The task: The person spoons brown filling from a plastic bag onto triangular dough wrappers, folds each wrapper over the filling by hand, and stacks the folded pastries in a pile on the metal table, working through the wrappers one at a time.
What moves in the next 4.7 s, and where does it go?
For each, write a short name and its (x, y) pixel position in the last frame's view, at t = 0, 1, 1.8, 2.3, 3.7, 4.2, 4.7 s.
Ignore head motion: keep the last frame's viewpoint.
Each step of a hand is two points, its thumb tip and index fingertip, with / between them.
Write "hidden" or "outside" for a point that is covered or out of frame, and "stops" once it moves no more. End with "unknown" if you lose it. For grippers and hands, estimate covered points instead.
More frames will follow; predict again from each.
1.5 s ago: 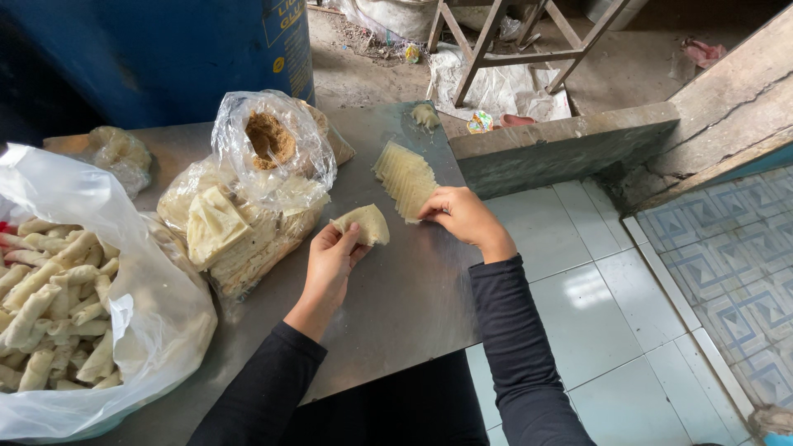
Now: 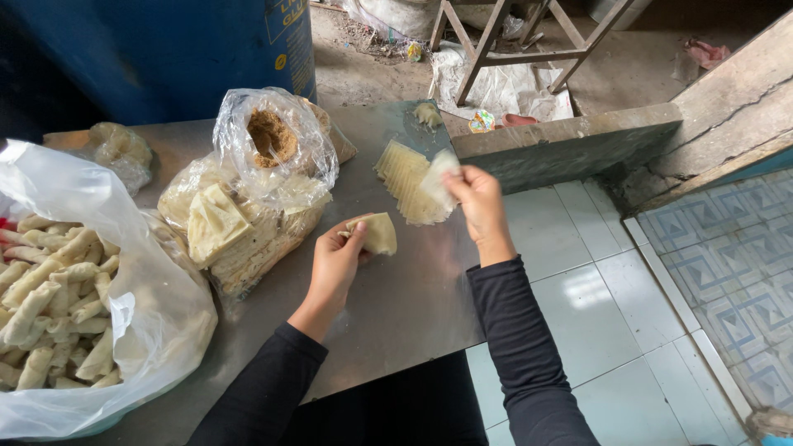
small stack of triangular dough wrappers: (374, 233) (374, 231) (377, 225) (377, 227) (372, 253) (385, 254) (379, 251)
thin triangular dough wrapper: (440, 177) (420, 206) hidden hidden hidden hidden hidden
left hand: (363, 223)/(375, 218) (360, 222)/(371, 218) (381, 235)/(384, 213) (366, 227)/(374, 220) (386, 236)/(384, 224) (393, 238)/(388, 233) (379, 227)/(384, 225)
right hand: (442, 177)/(438, 174) (423, 220)/(426, 211) (392, 225)/(385, 224) (471, 170)/(467, 159) (393, 223)/(388, 217) (397, 224)/(396, 223) (432, 185)/(463, 131)

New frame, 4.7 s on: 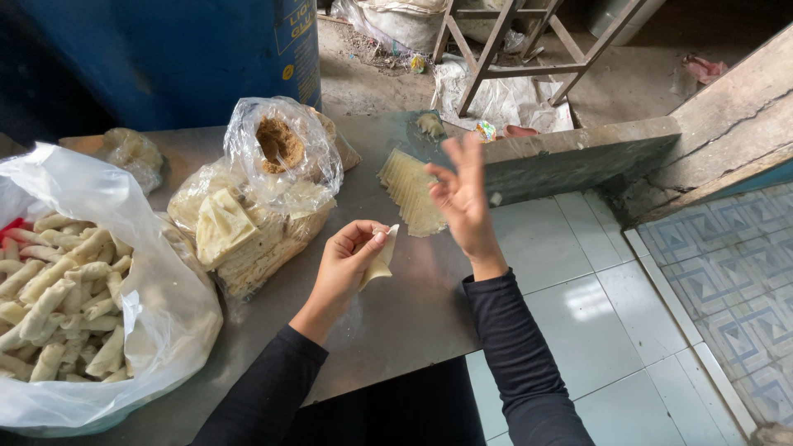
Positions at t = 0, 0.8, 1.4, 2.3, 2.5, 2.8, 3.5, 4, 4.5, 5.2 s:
small stack of triangular dough wrappers: (380, 258) (369, 258) (368, 260) (399, 242) (394, 238) (380, 226) (378, 226) (371, 223) (373, 224) (381, 231)
thin triangular dough wrapper: hidden (447, 172) (425, 225) hidden hidden hidden hidden hidden hidden hidden
thin triangular dough wrapper: hidden hidden hidden hidden hidden hidden hidden (433, 207) (425, 228) hidden
left hand: (381, 235)/(386, 232) (361, 223)/(371, 215) (366, 226)/(371, 216) (385, 241)/(387, 220) (390, 249)/(391, 225) (382, 243)/(372, 211) (373, 234)/(374, 221) (356, 231)/(360, 221) (359, 233)/(362, 223) (383, 245)/(379, 227)
right hand: (433, 195)/(465, 143) (447, 191)/(447, 185) (439, 233)/(434, 226) (403, 229)/(393, 225) (397, 225)/(398, 213) (390, 240)/(392, 225) (389, 234)/(388, 225) (446, 209)/(445, 206) (433, 234)/(431, 229) (395, 251)/(400, 237)

